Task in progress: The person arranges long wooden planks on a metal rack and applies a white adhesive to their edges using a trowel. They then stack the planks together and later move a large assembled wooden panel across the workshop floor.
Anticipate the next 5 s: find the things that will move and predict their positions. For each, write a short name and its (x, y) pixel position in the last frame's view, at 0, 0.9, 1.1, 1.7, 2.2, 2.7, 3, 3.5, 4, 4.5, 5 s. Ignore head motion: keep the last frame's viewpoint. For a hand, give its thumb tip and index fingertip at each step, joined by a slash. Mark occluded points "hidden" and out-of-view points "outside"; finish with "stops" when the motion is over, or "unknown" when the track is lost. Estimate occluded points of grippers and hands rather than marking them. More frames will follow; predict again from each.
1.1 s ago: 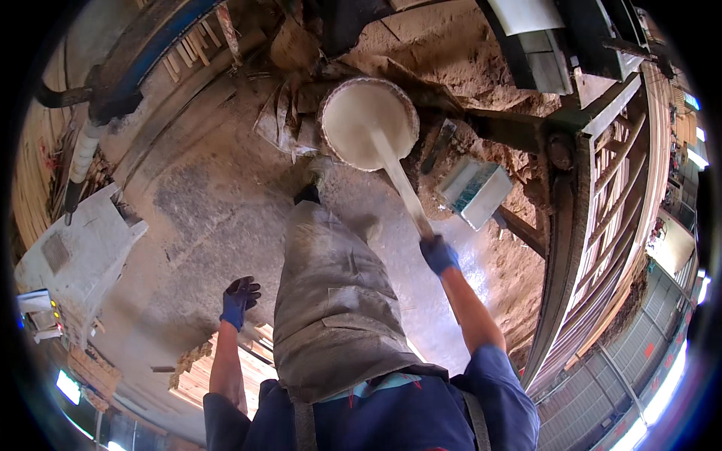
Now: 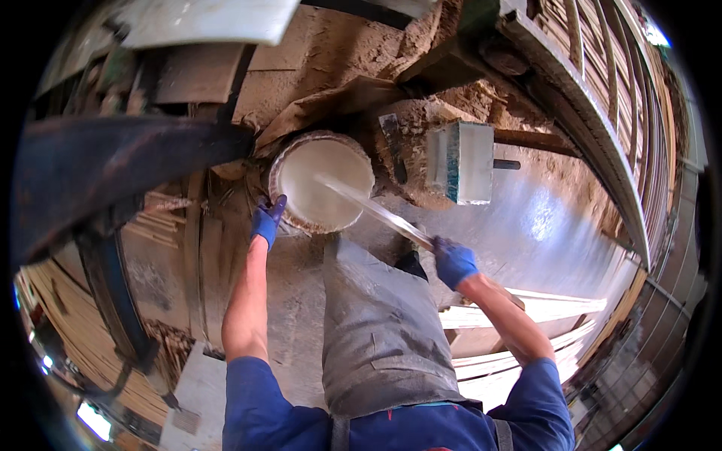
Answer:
round glue bucket: (322, 183) (332, 193) (329, 209) (422, 286) (569, 231) (579, 214) (585, 214) (562, 211) (537, 218) (526, 220) (529, 220)
long wooden stirring stick: (412, 232) (435, 253) (433, 251) (495, 255) (499, 250) (477, 248) (485, 248) (493, 247) (498, 254) (517, 254) (588, 272)
left hand: (283, 198)/(278, 199) (291, 213)/(285, 201) (290, 235)/(280, 225) (325, 347)/(309, 343) (464, 267)/(420, 266) (485, 232)/(430, 230) (491, 230)/(430, 233) (455, 232)/(405, 233) (409, 260)/(374, 248) (397, 262)/(364, 247) (395, 265)/(366, 253)
right hand: (440, 251)/(436, 242) (455, 274)/(455, 266) (454, 265)/(453, 259) (536, 264)/(529, 257) (552, 261)/(543, 259) (532, 257)/(522, 253) (543, 260)/(534, 255) (548, 262)/(541, 255) (550, 269)/(544, 261) (556, 270)/(552, 260) (604, 281)/(602, 277)

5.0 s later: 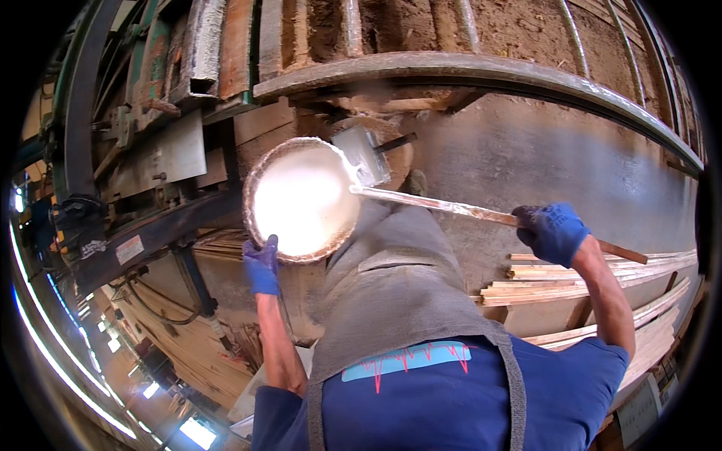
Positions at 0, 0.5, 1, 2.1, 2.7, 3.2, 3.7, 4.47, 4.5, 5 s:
round glue bucket: (302, 200) (301, 197) (297, 208) (290, 248) (309, 230) (311, 203) stops
long wooden stirring stick: (502, 219) (497, 227) (435, 222) (371, 236) (356, 269) (258, 222) stops
small metal trowel: (329, 163) (329, 163) (329, 163) (329, 163) (329, 163) (329, 163) (343, 197) (320, 237) (320, 234) (332, 199)
left hand: (275, 239)/(265, 236) (274, 239)/(263, 236) (285, 253)/(270, 252) (288, 272)/(282, 276) (305, 246)/(301, 244) (297, 215)/(295, 211) (301, 303)/(306, 304) (293, 302)/(299, 301) (293, 301)/(298, 300) (299, 310)/(305, 309)
right hand: (519, 227)/(520, 222) (523, 243)/(524, 236) (450, 247)/(454, 247) (380, 259)/(385, 256) (361, 284)/(372, 285) (338, 190)/(347, 185) (357, 211)/(363, 206) (332, 249)/(337, 247) (329, 246)/(333, 244) (345, 219)/(348, 208)

